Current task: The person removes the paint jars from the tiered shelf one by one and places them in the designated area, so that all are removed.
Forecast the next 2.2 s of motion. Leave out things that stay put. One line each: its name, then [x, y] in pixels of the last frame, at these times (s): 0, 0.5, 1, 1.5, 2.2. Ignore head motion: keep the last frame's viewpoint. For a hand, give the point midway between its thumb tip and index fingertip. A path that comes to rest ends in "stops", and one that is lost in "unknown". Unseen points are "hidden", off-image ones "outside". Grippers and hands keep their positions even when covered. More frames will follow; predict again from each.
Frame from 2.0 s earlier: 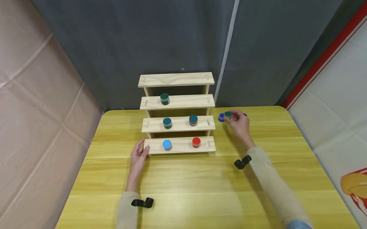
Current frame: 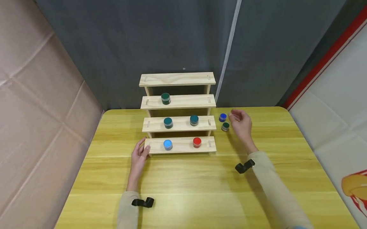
right hand: [232, 112] [227, 102] [205, 97] [185, 93] [167, 94]

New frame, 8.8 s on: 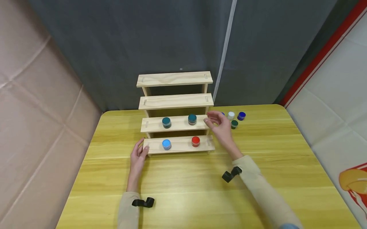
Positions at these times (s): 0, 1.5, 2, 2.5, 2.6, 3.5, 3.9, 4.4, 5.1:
teal paint jar: [192, 120] [199, 119] [218, 118] [237, 115] [240, 116] [247, 122] [245, 124] stops
right hand: [206, 116] [198, 117] [216, 117] [237, 113] [241, 113] [248, 120] [247, 122] [247, 121] [237, 109]

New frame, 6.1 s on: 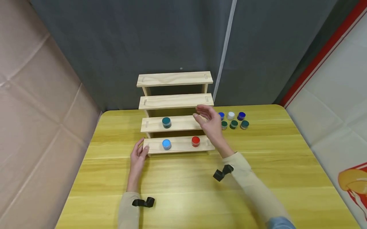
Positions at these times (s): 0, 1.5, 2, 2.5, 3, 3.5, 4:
teal paint jar: [166, 122] [167, 122] [172, 121] [185, 122] [204, 119] [223, 119] [228, 128]
right hand: [196, 110] [165, 122] [170, 121] [183, 121] [204, 119] [223, 120] [229, 127]

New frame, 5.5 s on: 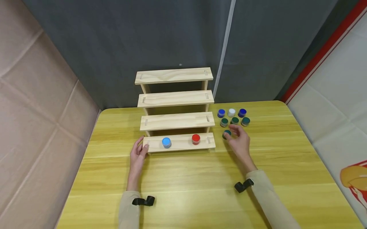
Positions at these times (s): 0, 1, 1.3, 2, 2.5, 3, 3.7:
red paint jar: [196, 139] [196, 139] [196, 139] [196, 139] [202, 137] [216, 134] [238, 129]
right hand: [228, 130] [207, 136] [201, 138] [195, 139] [201, 138] [216, 135] [239, 128]

